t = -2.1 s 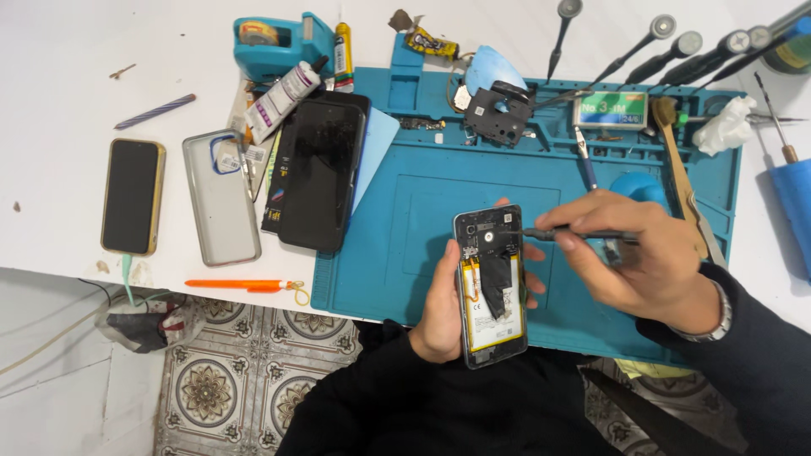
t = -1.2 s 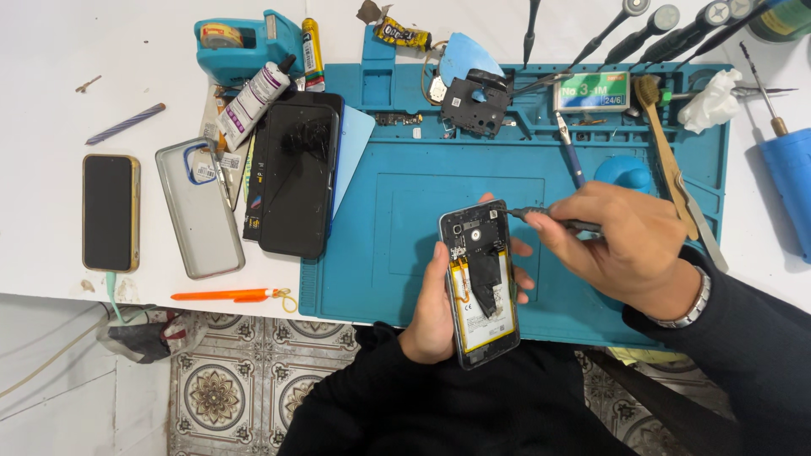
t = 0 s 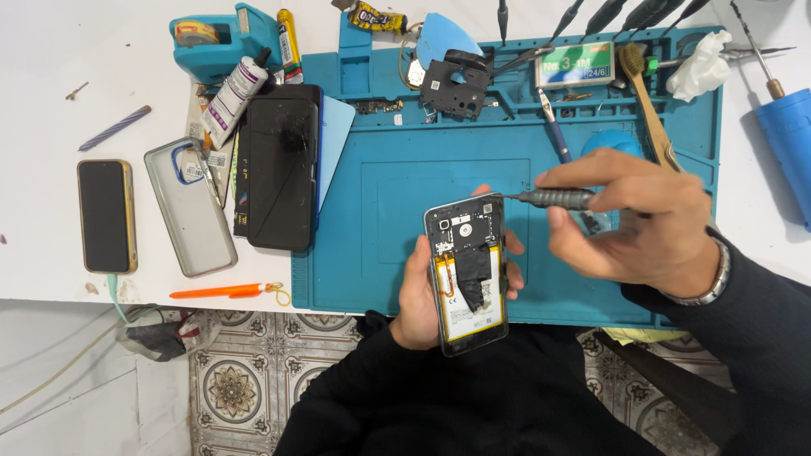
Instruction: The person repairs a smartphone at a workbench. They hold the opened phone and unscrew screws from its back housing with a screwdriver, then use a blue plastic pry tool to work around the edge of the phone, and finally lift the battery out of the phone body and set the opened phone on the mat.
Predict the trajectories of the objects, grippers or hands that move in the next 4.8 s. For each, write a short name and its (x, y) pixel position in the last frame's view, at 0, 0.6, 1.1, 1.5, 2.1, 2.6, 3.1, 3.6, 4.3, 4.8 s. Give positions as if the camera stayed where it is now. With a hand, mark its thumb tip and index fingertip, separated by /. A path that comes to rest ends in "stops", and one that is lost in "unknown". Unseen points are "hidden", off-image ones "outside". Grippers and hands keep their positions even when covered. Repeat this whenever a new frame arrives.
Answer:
gray precision screwdriver: (564, 199) (553, 210) (545, 229) (543, 226) (540, 220) (535, 220) (543, 218) (532, 211) (544, 223) (528, 233)
left hand: (417, 229)/(486, 190) (413, 230)/(481, 191) (420, 240)/(484, 197) (419, 242)/(483, 204) (412, 239)/(478, 195) (414, 240)/(477, 197) (418, 237)/(479, 195) (409, 232)/(469, 187) (409, 232)/(471, 188) (415, 235)/(475, 195)
right hand: (549, 208)/(601, 202) (528, 214)/(569, 205) (514, 242)/(558, 233) (522, 240)/(540, 220) (518, 239)/(531, 207) (544, 245)/(536, 213) (559, 238)/(549, 202) (536, 226)/(533, 197) (525, 237)/(562, 242) (512, 254)/(542, 255)

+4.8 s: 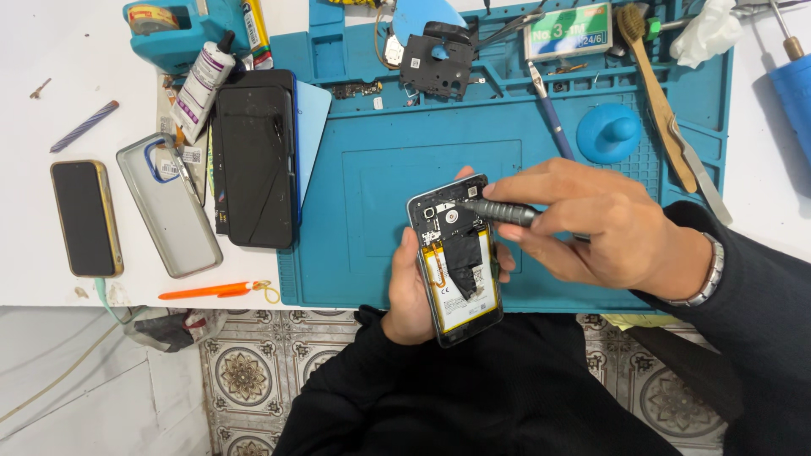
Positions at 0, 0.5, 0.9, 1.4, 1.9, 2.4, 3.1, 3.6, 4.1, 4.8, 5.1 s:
opened smartphone with exposed battery: (454, 260) (471, 269) (484, 274) (484, 273) (483, 272) (481, 270) stops
gray precision screwdriver: (522, 215) (523, 228) (533, 227) (532, 224) (536, 221) (530, 221) (537, 209) (536, 212) (535, 218) (546, 208) (535, 217)
left hand: (403, 222)/(467, 174) (422, 236)/(481, 183) (446, 242)/(497, 188) (444, 235)/(522, 239) (443, 234)/(520, 229) (441, 231)/(518, 223) (438, 229)/(513, 219) (438, 229)/(513, 219) (438, 232)/(507, 209) (433, 233)/(488, 191) (436, 232)/(505, 210)
right hand: (505, 238)/(538, 238) (502, 246)/(540, 240) (512, 239)/(541, 236) (534, 234)/(556, 237) (533, 230)/(560, 244) (568, 224)/(562, 212) (514, 220)/(582, 199) (515, 227)/(577, 208) (518, 232)/(578, 225) (525, 218)/(602, 205) (515, 234)/(576, 230)

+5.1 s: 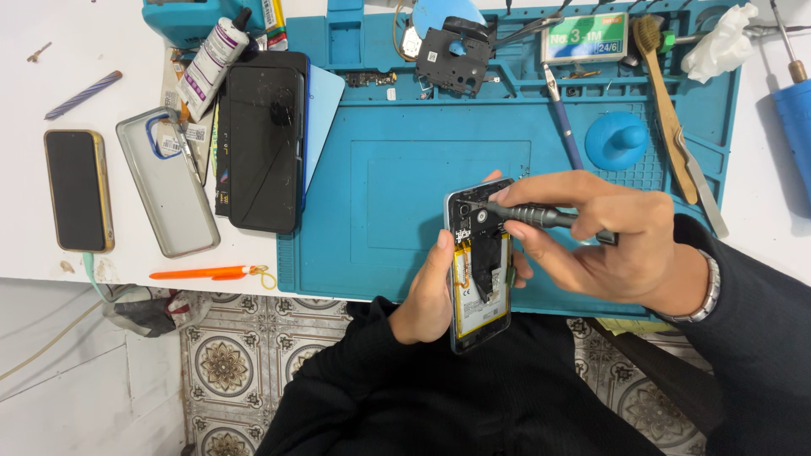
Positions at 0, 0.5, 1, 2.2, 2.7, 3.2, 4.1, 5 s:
opened smartphone with exposed battery: (479, 262) (480, 263) (480, 263) (498, 283) (498, 288) (498, 285) (483, 265) (482, 266)
gray precision screwdriver: (542, 217) (548, 209) (548, 211) (539, 241) (548, 234) (552, 231) (578, 193) (555, 202)
left hand: (440, 228)/(508, 211) (442, 225)/(505, 201) (441, 224)/(508, 208) (481, 275)/(507, 190) (493, 290)/(511, 188) (485, 291)/(514, 190) (448, 230)/(489, 173) (448, 231)/(492, 178)
right hand: (520, 233)/(582, 231) (523, 223)/(588, 211) (529, 228)/(588, 214) (492, 230)/(501, 216) (497, 228)/(507, 216) (507, 228)/(514, 217) (578, 201)/(596, 171) (549, 210)/(566, 183)

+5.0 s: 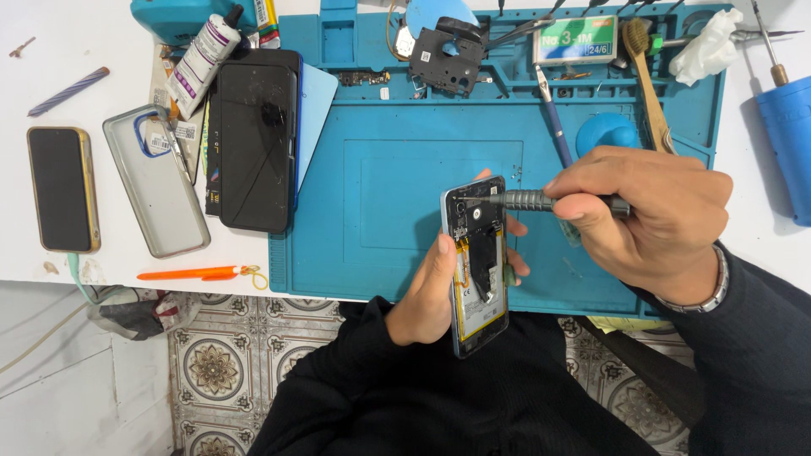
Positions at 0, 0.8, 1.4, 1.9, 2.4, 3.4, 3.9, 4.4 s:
opened smartphone with exposed battery: (475, 265) (476, 265) (491, 279) (496, 281) (498, 283) (449, 240) (452, 243) (454, 245)
gray precision screwdriver: (547, 200) (557, 188) (524, 221) (526, 229) (530, 228) (531, 185) (507, 204) (505, 209)
left hand: (442, 230)/(485, 177) (444, 233)/(487, 179) (472, 276)/(486, 184) (481, 285)/(495, 186) (486, 291)/(511, 202) (391, 213)/(432, 155) (395, 213)/(451, 159) (404, 213)/(452, 162)
right hand: (542, 207)/(558, 181) (566, 179)/(568, 155) (489, 222)/(492, 197) (493, 239)/(503, 206) (490, 251)/(508, 220) (536, 196)/(527, 166) (521, 227)/(493, 186) (512, 229)/(487, 191)

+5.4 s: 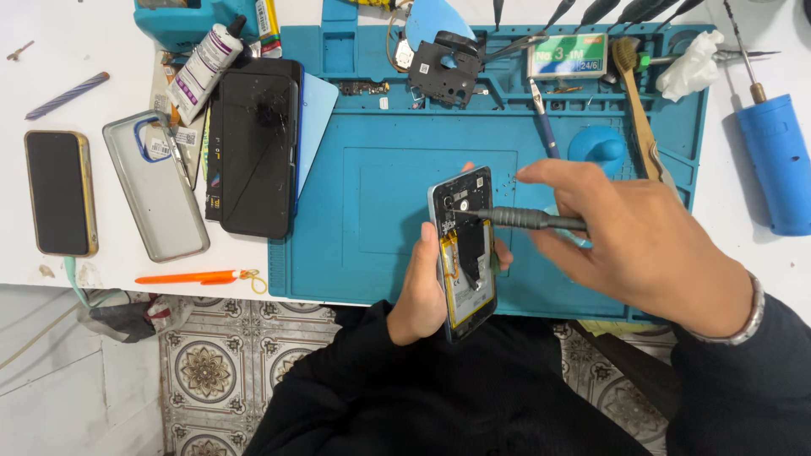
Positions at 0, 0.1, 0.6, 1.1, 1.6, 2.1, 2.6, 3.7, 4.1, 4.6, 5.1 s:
gray precision screwdriver: (526, 219) (525, 218) (518, 219) (517, 221) (527, 228) (532, 206) (528, 205) (519, 211) (511, 218) (494, 212) (486, 244)
left hand: (419, 224)/(481, 200) (420, 225)/(487, 211) (416, 223)/(490, 220) (416, 225)/(490, 221) (427, 228)/(468, 176) (427, 222)/(474, 171) (423, 215)/(480, 173) (418, 217)/(491, 211) (407, 218)/(487, 216) (421, 217)/(492, 219) (456, 247)/(487, 195)
right hand: (535, 238)/(532, 167) (517, 261)/(538, 173) (527, 242)/(532, 206) (519, 241)/(521, 205) (513, 252)/(529, 221) (525, 249)/(535, 160) (519, 254)/(533, 166) (518, 237)/(520, 180) (508, 240)/(519, 208) (489, 220)/(474, 193) (459, 233)/(470, 210)

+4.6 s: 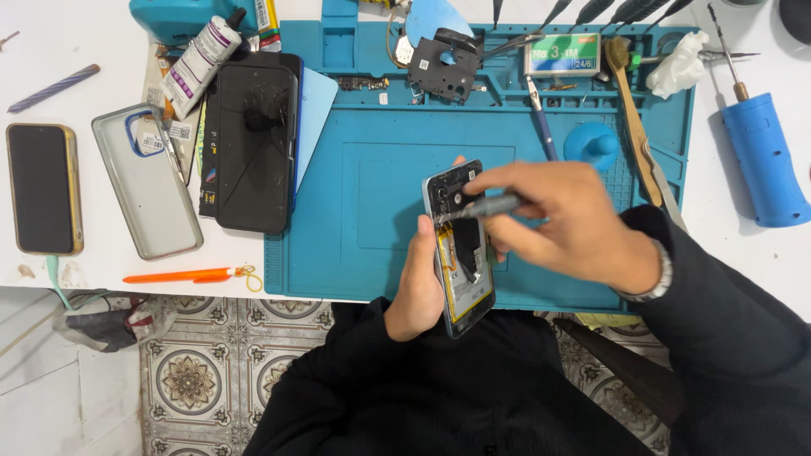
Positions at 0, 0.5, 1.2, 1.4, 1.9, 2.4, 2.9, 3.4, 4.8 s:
opened smartphone with exposed battery: (459, 248) (469, 257) (475, 258) (476, 257) (468, 250) stops
gray precision screwdriver: (492, 206) (484, 238) (486, 243) (486, 249) (496, 222) (525, 150) (536, 176) (542, 191) (531, 193)
left hand: (418, 214)/(488, 216) (454, 243)/(482, 193) (464, 263)/(484, 201) (455, 259)/(471, 181) (440, 228)/(492, 200) (424, 221)/(482, 180) (426, 220)/(467, 167) stops
right hand: (487, 215)/(471, 189) (457, 228)/(468, 205) (466, 229)/(481, 206) (466, 225)/(480, 207) (471, 222)/(476, 186) (522, 169)/(540, 130) (539, 181)/(542, 156) (539, 199)/(563, 184) (528, 189)/(542, 183)

